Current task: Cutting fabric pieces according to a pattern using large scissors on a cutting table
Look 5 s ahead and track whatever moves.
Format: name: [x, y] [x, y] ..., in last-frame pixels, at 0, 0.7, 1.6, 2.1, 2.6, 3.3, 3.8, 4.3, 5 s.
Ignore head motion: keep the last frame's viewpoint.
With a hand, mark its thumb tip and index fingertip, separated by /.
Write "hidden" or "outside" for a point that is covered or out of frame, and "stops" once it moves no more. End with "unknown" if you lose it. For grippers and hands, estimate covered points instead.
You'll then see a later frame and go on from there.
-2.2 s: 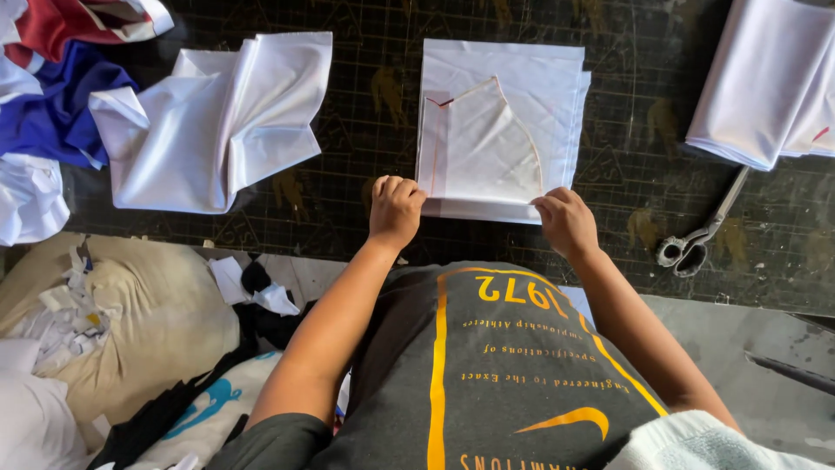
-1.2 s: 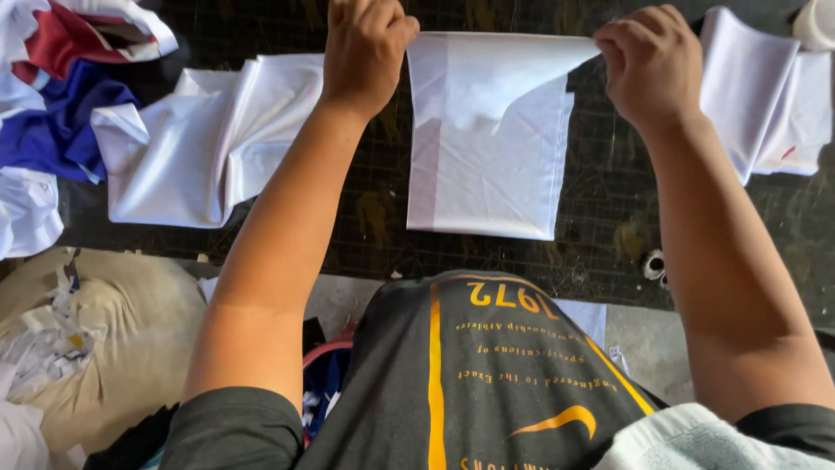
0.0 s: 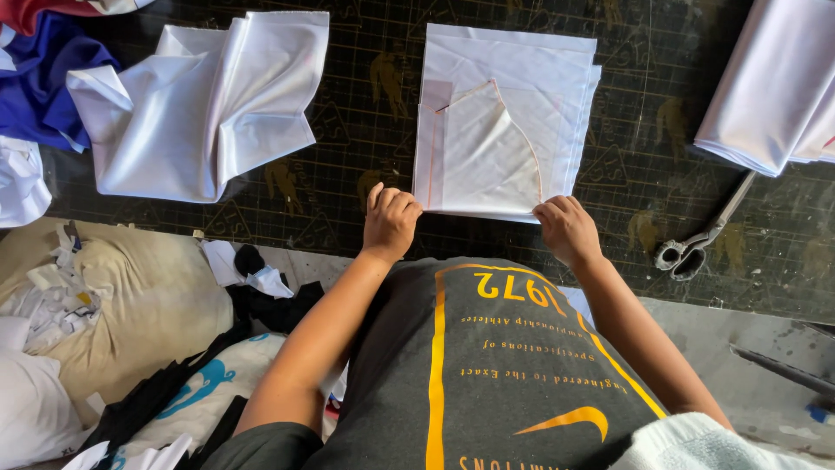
large metal scissors: [707, 235] [707, 235] [707, 235] [707, 235] [743, 233] [675, 283] [595, 273] [583, 275] [584, 247]
left hand: [418, 208]/[415, 213] [415, 206]/[414, 210] [415, 212]/[413, 208] [418, 217]/[416, 209] [509, 156]/[506, 116] [514, 169]/[501, 115] [520, 203]/[511, 143] stops
right hand: [535, 215]/[538, 214] [531, 224]/[530, 220] [567, 227]/[571, 215] [666, 231]/[681, 227] [685, 251]/[698, 240] [599, 309]/[606, 320] [534, 307]/[541, 313] [528, 310]/[539, 315] [515, 285]/[527, 289]

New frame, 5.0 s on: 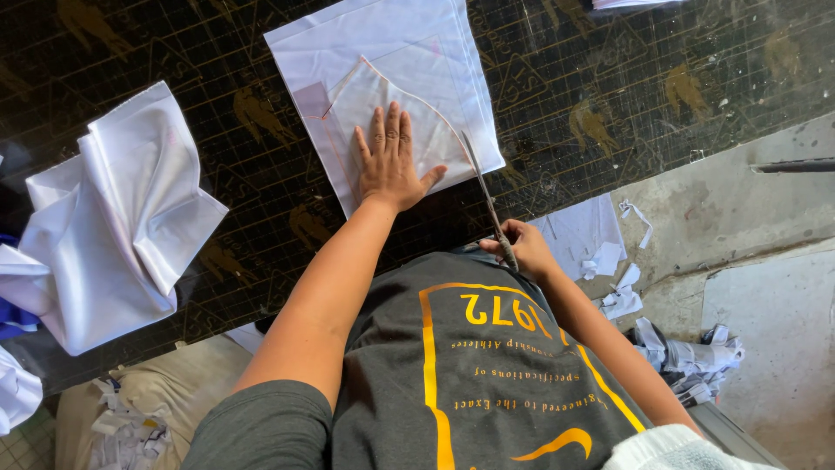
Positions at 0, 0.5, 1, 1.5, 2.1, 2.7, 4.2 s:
large metal scissors: [492, 209] [493, 208] [484, 183] [479, 169] [465, 141] [445, 116] [376, 87]
right hand: [481, 248]/[496, 244] [484, 246]/[501, 243] [483, 220]/[500, 215] [489, 220]/[504, 211] [486, 192]/[501, 182] [483, 171]/[492, 155] [410, 143]/[425, 135]

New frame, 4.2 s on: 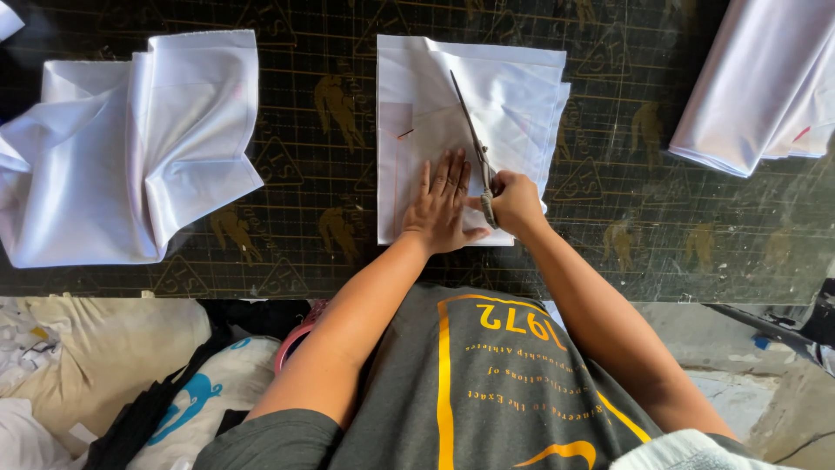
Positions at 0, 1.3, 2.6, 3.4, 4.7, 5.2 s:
white fabric pattern piece with red edge marks: [450, 183] [450, 183] [450, 183] [450, 183] [399, 213] [395, 204]
folded white fabric sheet: [467, 137] [467, 137] [467, 137] [467, 137] [404, 164] [412, 164]
large metal scissors: [479, 153] [533, 176] [482, 148] [472, 148] [420, 187] [520, 68]
left hand: [485, 236]/[467, 165] [441, 188]/[395, 158] [450, 193]/[396, 156] [448, 190]/[391, 157] [406, 202]/[375, 172] [415, 187]/[401, 156]
right hand: [471, 200]/[485, 196] [554, 211]/[564, 199] [521, 181]/[532, 160] [510, 182]/[532, 151] [422, 228]/[439, 225] [496, 143]/[517, 129]

